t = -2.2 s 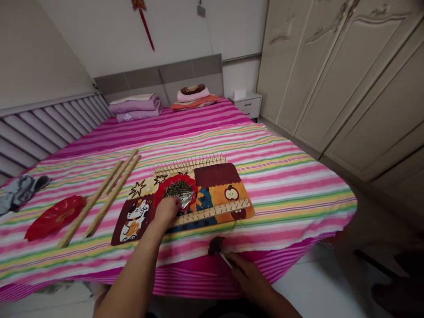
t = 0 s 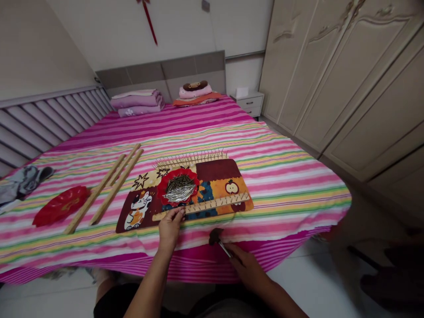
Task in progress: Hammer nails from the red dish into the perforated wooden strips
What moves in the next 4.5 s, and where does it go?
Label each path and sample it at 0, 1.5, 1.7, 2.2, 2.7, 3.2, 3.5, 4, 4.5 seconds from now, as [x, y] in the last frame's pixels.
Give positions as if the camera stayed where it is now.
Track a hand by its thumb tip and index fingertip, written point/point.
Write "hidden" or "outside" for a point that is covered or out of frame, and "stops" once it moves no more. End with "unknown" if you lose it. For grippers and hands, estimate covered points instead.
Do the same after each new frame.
metal-handled claw hammer: [223, 246] [223, 246] [222, 245] [223, 247] [224, 246] [222, 244] [221, 247] [220, 249] [190, 217]
small steel nail: [182, 210] [168, 199] hidden hidden hidden hidden hidden hidden hidden
small steel nail: hidden hidden hidden hidden [173, 184] [169, 200] [175, 212] [179, 211] [181, 211]
left hand: [184, 209]/[184, 208] [170, 200]/[172, 199] [177, 196]/[180, 196] [176, 194]/[177, 196] [177, 186]/[176, 184] [170, 202]/[168, 200] [174, 211]/[173, 211] [179, 211]/[180, 211] [180, 213]/[183, 212]
right hand: [232, 258]/[220, 243] [231, 257]/[220, 244] [232, 256]/[220, 243] [232, 258]/[220, 243] [233, 259]/[220, 246] [231, 257]/[221, 242] [228, 259]/[219, 244] [227, 262]/[219, 248] [199, 230]/[190, 215]

